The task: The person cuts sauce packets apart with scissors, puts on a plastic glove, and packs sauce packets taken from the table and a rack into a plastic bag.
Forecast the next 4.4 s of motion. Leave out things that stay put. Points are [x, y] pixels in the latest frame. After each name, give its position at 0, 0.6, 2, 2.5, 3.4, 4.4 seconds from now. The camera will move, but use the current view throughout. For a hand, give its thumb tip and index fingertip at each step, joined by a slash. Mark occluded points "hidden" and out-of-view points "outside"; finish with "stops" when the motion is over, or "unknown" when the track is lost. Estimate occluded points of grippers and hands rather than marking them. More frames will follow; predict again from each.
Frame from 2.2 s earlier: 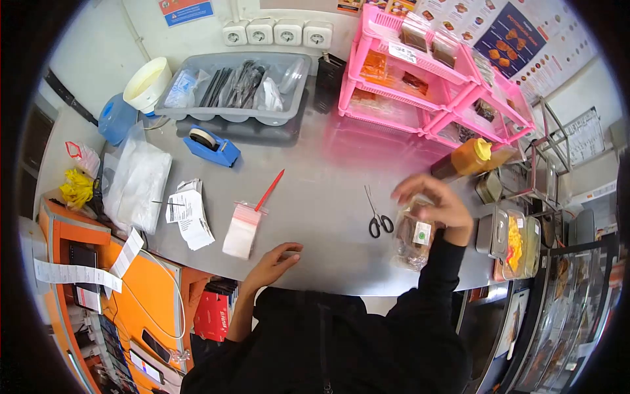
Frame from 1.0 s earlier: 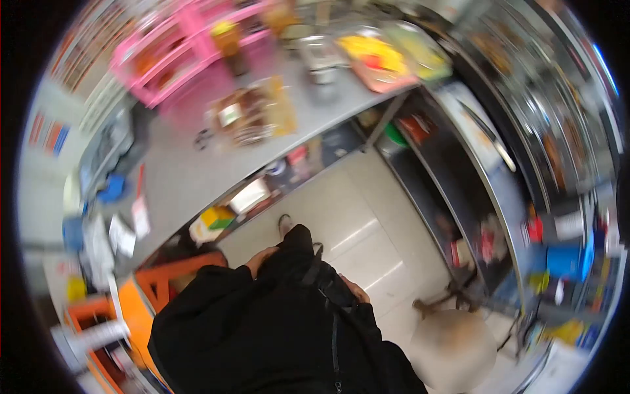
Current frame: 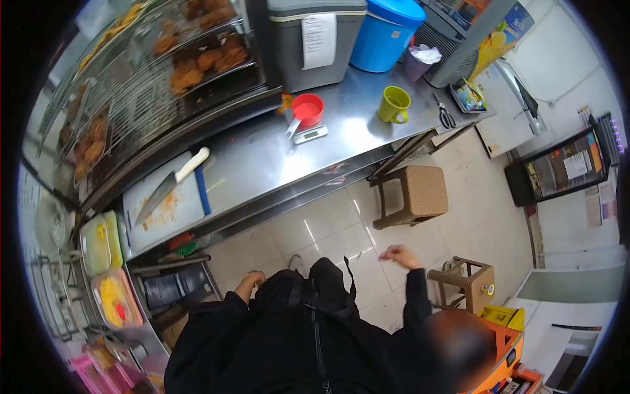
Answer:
clear plastic glove: hidden hidden [425, 46] [443, 17] [418, 54] outside
left hand: [267, 289]/[262, 287] [347, 169]/[345, 188] [431, 71]/[422, 56] [433, 70]/[423, 57] [429, 63]/[412, 52] outside
right hand: [384, 255]/[383, 259] [435, 50]/[432, 46] [427, 44]/[428, 43] [457, 21]/[459, 22] [426, 76]/[417, 66] outside

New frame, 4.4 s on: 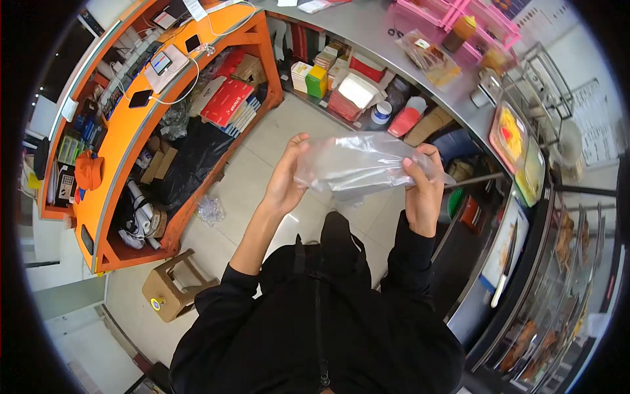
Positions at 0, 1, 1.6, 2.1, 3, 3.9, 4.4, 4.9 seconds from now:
clear plastic glove: [362, 164] [411, 46] outside outside outside outside [426, 7] [441, 18]
left hand: [305, 145]/[310, 138] [382, 38]/[383, 41] [389, 3]/[387, 3] outside [406, 2]/outside [421, 6]/outside [426, 17]/[429, 13] [436, 27]/[437, 27]
right hand: [405, 162]/[417, 152] [438, 46]/[449, 38] outside outside [394, 21]/[394, 19] outside/[422, 0] [447, 14]/[432, 6] [463, 26]/[454, 16]

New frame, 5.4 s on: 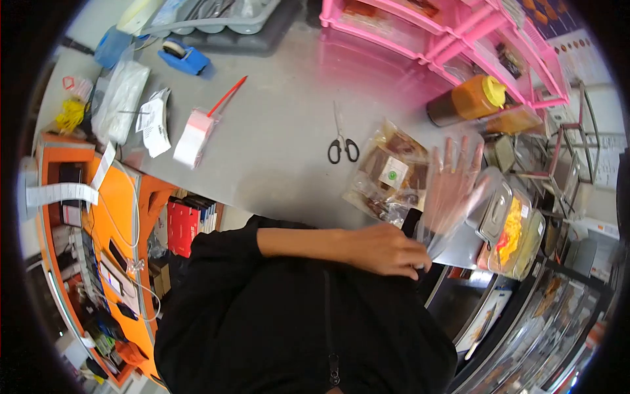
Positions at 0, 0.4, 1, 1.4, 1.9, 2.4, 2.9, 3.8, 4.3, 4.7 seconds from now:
black-handled scissors: [342, 141] [341, 131] [287, 84] stops
clear labelled plastic bag of sauce packets: [396, 177] [396, 177] [406, 184] [399, 173] [365, 130] [330, 141] [326, 141] [331, 139] [325, 141] [314, 144]
left hand: [408, 276]/[419, 263] [336, 152]/[348, 141] [365, 171]/[357, 168] [400, 159]/[395, 154] [321, 115]/[319, 110] [278, 149]/[274, 148] [278, 152]/[273, 151] [297, 140]/[296, 133] [279, 127]/[283, 119] [267, 126]/[268, 119]
right hand: [494, 181]/[480, 144] [456, 202]/[457, 198] [434, 208]/[442, 207] [412, 187]/[416, 183] [404, 155]/[408, 156] [375, 160]/[379, 157] [368, 158]/[372, 153] [343, 152]/[355, 124] [368, 164]/[374, 142] [376, 167]/[375, 145]

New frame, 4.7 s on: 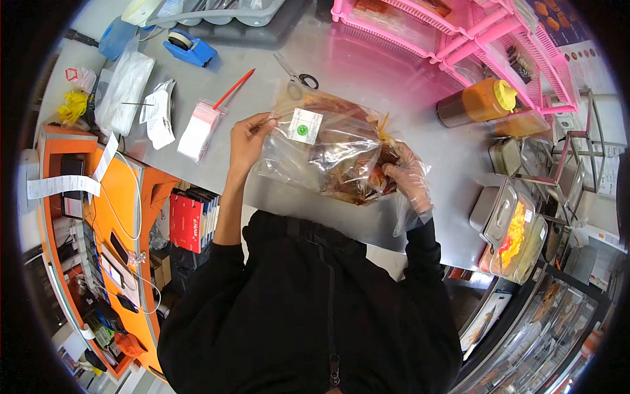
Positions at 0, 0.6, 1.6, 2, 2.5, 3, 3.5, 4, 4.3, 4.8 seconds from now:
clear labelled plastic bag of sauce packets: [323, 141] [306, 142] [311, 143] [312, 143] [313, 140] [312, 141] [317, 145] stops
brown sauce packet: hidden [369, 154] [412, 146] [377, 154] [374, 151] [371, 156] [411, 127] [405, 141] [412, 132] [447, 70]
red-orange sauce packet: [434, 2] [434, 2] [434, 2] [434, 2] [434, 2] [434, 2] [434, 2] [438, 5] [437, 5] outside
left hand: [274, 121]/[276, 114] [253, 136]/[247, 124] [306, 142]/[304, 125] [311, 150]/[309, 134] [304, 149]/[303, 134] [306, 150]/[305, 133] [362, 68]/[366, 58] outside outside outside
right hand: [384, 166]/[384, 144] [378, 154]/[387, 136] [419, 148]/[429, 121] [382, 168]/[396, 147] [374, 159]/[392, 149] [371, 169]/[382, 134] [415, 133]/[417, 109] [409, 148]/[406, 126] [417, 135]/[411, 116] [447, 76]/[456, 61]

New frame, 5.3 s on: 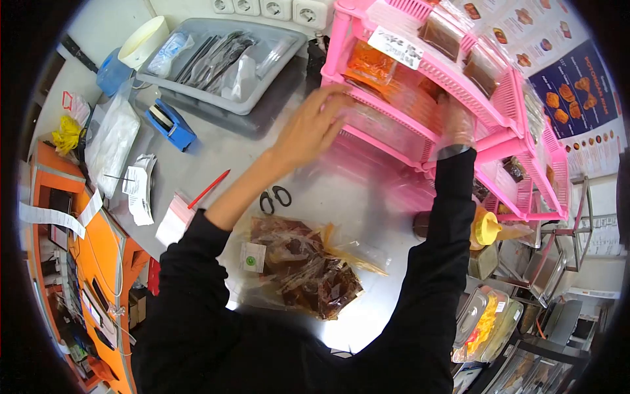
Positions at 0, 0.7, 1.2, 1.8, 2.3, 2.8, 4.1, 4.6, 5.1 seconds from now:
brown sauce packet: hidden hidden hidden hidden [333, 292] [333, 293] [333, 301] [346, 325] [323, 308]
left hand: [342, 118]/[345, 106] [245, 238]/[244, 230] [250, 243]/[249, 235] [248, 252]/[247, 242] [261, 282]/[261, 273] [269, 294]/[269, 286] [258, 289]/[257, 280] [268, 293]/[269, 284] [257, 291]/[257, 283]
right hand: [443, 88]/[450, 72] [442, 83]/[447, 69] [438, 83]/[443, 69] [436, 95]/[437, 79] [353, 284]/[359, 267] [346, 289]/[359, 282] [343, 297]/[357, 290] [358, 314]/[363, 304] [347, 303]/[349, 298]

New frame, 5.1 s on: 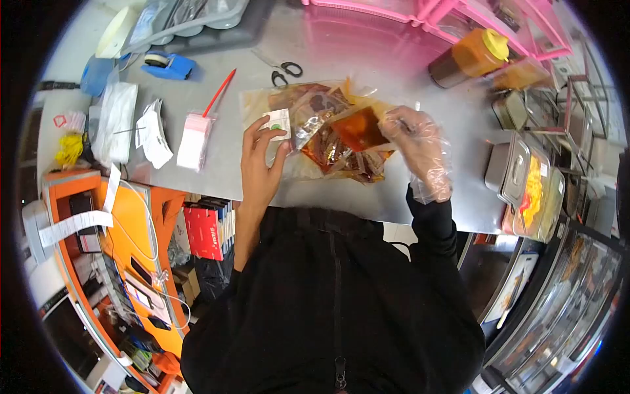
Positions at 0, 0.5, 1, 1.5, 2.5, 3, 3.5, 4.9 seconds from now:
brown sauce packet: [360, 128] [377, 140] [377, 141] [379, 134] [319, 144] [306, 152] [311, 144] [315, 148]
left hand: [286, 143]/[283, 134] [299, 152]/[298, 142] [303, 145]/[298, 140] [299, 145]/[294, 143] [293, 149]/[293, 138] [283, 145]/[285, 138] [297, 143]/[297, 133] [301, 144]/[297, 135]
right hand: [385, 126]/[386, 124] [392, 117]/[399, 115] [386, 139]/[400, 132] [395, 131]/[403, 122] [347, 136]/[358, 133] [325, 145]/[332, 138] [326, 140]/[332, 134] [331, 142]/[344, 136]

